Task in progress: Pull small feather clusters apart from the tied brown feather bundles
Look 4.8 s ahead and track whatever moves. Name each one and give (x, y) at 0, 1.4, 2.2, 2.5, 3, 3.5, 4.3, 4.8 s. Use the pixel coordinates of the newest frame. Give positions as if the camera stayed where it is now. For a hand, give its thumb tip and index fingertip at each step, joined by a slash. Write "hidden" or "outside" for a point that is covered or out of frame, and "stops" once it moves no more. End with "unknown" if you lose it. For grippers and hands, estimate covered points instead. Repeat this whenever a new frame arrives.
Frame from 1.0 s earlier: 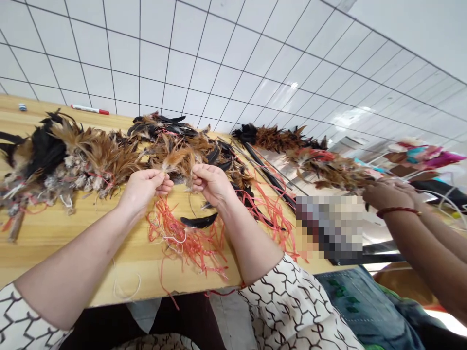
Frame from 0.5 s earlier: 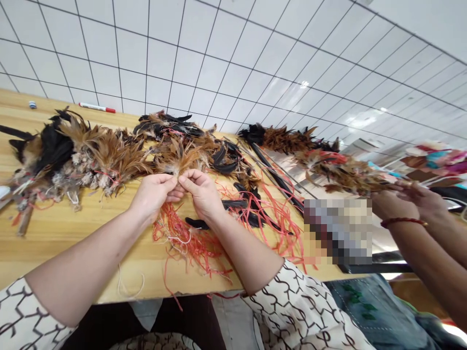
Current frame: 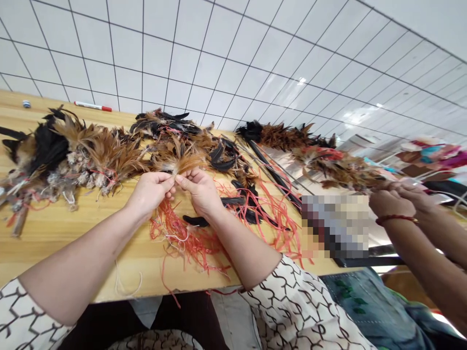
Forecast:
brown feather bunch: (182, 162) (176, 160) (181, 163) (171, 158) (175, 160) (170, 156) (184, 165) (192, 168)
left hand: (178, 180)/(178, 186) (176, 176)/(175, 179) (175, 182)/(175, 191) (169, 175)/(170, 179) (169, 176)/(173, 181) (166, 173)/(170, 178) (181, 182)/(177, 186) (178, 183)/(178, 194)
right hand: (173, 175)/(182, 179) (187, 161)/(195, 171) (187, 163)/(193, 171) (201, 163)/(209, 170) (196, 184)/(198, 188) (189, 169)/(202, 175) (168, 181)/(179, 180) (173, 176)/(181, 178)

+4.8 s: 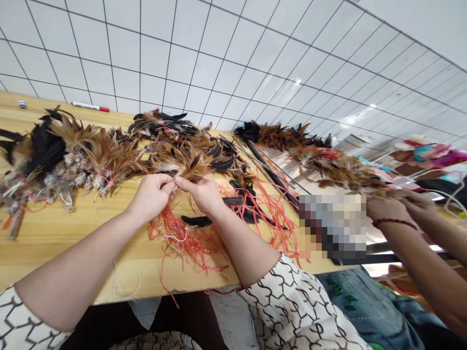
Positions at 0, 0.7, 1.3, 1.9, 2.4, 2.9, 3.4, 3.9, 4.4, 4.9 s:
brown feather bunch: (190, 168) (177, 160) (170, 155) (183, 165) (165, 156) (173, 159) (181, 165) (163, 153) stops
left hand: (176, 184)/(176, 194) (169, 178)/(170, 186) (169, 173)/(169, 180) (172, 184)/(170, 194) (164, 174)/(167, 179) (167, 178)/(171, 184) (170, 184)/(169, 194) (162, 172)/(164, 177) (170, 174)/(167, 178) (174, 171)/(168, 177)
right hand: (171, 176)/(179, 179) (206, 156)/(211, 160) (193, 185)/(192, 188) (179, 182)/(179, 187) (196, 197)/(190, 197) (189, 187)/(189, 191) (183, 182)/(179, 187) (196, 171)/(195, 175) (185, 176)/(186, 181) (193, 171)/(200, 174)

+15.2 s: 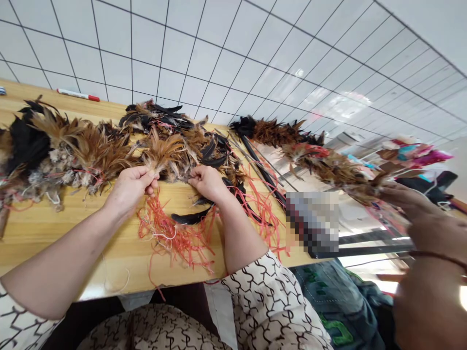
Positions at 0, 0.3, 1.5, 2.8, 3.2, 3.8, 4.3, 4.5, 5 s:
brown feather bunch: (162, 154) (166, 152) (169, 159) (178, 164) (187, 165) (183, 167) (161, 146) stops
thin red string: hidden hidden hidden hidden hidden hidden hidden (162, 200) (163, 183)
left hand: (156, 173)/(159, 179) (155, 172)/(161, 179) (159, 175)/(157, 185) (171, 185)/(164, 195) (173, 185)/(171, 192) (163, 185)/(158, 197) (148, 164)/(150, 172) (148, 164)/(151, 171) (154, 166)/(156, 173)
right hand: (190, 181)/(194, 183) (181, 182)/(190, 184) (177, 174)/(187, 177) (162, 182)/(165, 181) (166, 174)/(170, 176) (162, 174)/(171, 178) (175, 177)/(180, 174) (162, 204)/(163, 201) (167, 190)/(173, 191)

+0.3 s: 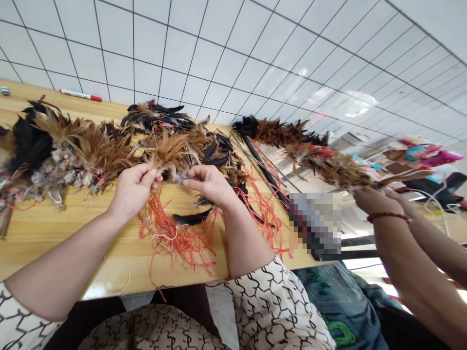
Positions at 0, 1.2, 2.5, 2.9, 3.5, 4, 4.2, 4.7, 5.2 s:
brown feather bunch: (167, 152) (170, 159) (179, 164) (188, 165) (184, 167) (161, 146) (161, 144) (162, 145) (173, 149)
thin red string: hidden hidden hidden hidden hidden hidden (163, 201) (164, 183) (169, 181)
left hand: (156, 172)/(162, 179) (160, 175)/(158, 185) (172, 185)/(165, 195) (174, 186)/(172, 192) (164, 185)/(159, 198) (149, 164)/(151, 172) (149, 164)/(152, 171) (155, 166)/(157, 173) (163, 172)/(164, 180)
right hand: (182, 182)/(191, 184) (178, 174)/(188, 177) (162, 183)/(165, 181) (167, 174)/(171, 176) (163, 174)/(172, 178) (176, 177)/(181, 174) (163, 204)/(163, 201) (168, 191)/(174, 191) (170, 186)/(175, 185)

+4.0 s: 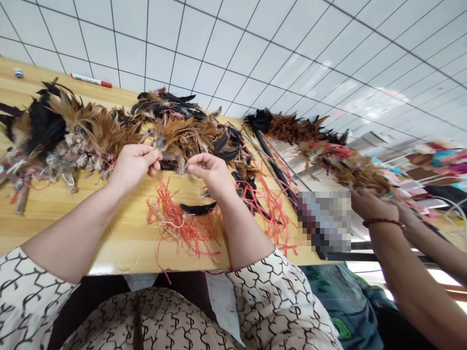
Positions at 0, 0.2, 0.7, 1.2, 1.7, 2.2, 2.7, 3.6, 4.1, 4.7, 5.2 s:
brown feather bunch: (174, 135) (173, 133) (174, 133) (186, 138) (181, 135) (178, 135) (181, 140) (185, 147) (169, 156) (193, 143) (169, 163)
thin red string: hidden (172, 190) (174, 173) (179, 170) (185, 158) (186, 161) (174, 171) (174, 169) (175, 175) (176, 167) (173, 180)
left hand: (160, 152)/(162, 161) (160, 152)/(163, 160) (166, 155)/(168, 161) (174, 161)/(175, 169) (171, 160)/(172, 166) (171, 160)/(170, 164) (171, 162)/(173, 167) (169, 165)/(167, 174) (160, 174)/(165, 180) (171, 163)/(172, 174) (168, 183)/(172, 186)
right hand: (186, 167)/(191, 164) (172, 194)/(173, 191) (178, 180)/(184, 181) (180, 175)/(185, 175) (194, 159)/(199, 163) (211, 146)/(216, 154) (173, 175)/(175, 180) (174, 168)/(182, 177) (178, 180)/(188, 188) (177, 172)/(183, 181) (174, 176)/(175, 193)

